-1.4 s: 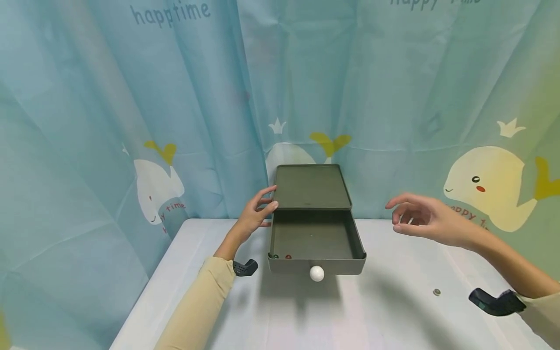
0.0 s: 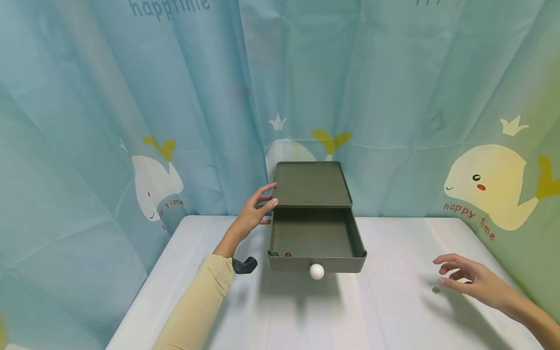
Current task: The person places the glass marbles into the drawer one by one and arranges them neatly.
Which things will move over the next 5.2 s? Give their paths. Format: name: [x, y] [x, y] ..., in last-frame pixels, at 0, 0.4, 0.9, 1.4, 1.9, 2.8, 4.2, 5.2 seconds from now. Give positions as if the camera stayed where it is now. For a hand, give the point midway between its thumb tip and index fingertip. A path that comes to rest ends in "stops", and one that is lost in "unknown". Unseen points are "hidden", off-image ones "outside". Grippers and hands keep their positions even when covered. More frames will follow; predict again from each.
clear greenish glass marble: [436, 290] [436, 290] [436, 290] [436, 290] [436, 290] [437, 292] [431, 260] [421, 214]
right hand: [440, 273] [439, 284] [437, 292] [437, 294] [438, 295] [438, 296] [434, 263] [423, 221]

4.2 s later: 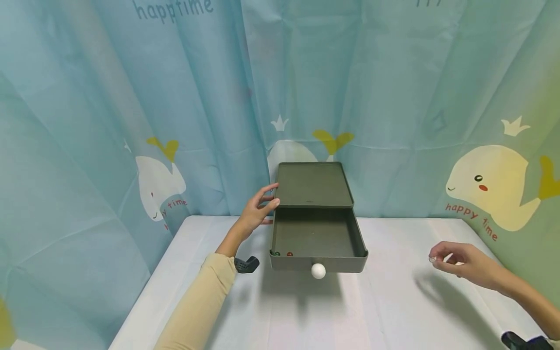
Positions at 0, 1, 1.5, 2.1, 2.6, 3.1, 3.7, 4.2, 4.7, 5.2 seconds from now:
clear greenish glass marble: [432, 260] [422, 214] [419, 210] [400, 201] [368, 189] [329, 188] [299, 201] [288, 210] stops
right hand: [435, 263] [424, 221] [423, 217] [402, 207] [371, 195] [333, 193] [301, 204] [290, 213] stops

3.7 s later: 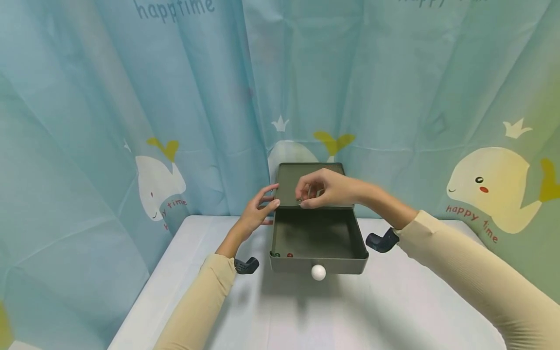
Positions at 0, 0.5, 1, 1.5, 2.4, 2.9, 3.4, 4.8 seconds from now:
clear greenish glass marble: [299, 202] [289, 211] [289, 211] [288, 212] [284, 254] stops
right hand: [301, 205] [291, 214] [291, 214] [290, 215] [294, 214] [312, 222] [328, 241] [327, 286]

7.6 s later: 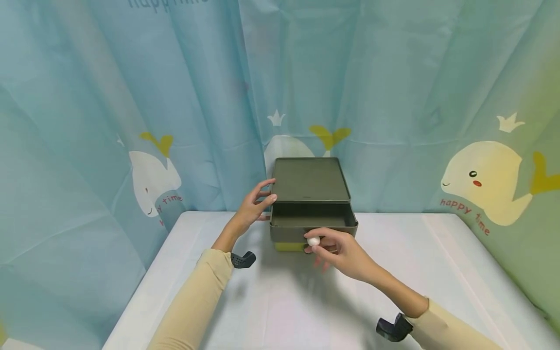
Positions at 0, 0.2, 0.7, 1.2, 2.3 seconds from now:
dark green drawer with white knob: [313, 223] [313, 219] [310, 215] stops
right hand: [308, 246] [307, 241] [305, 232] [305, 226] [305, 220]

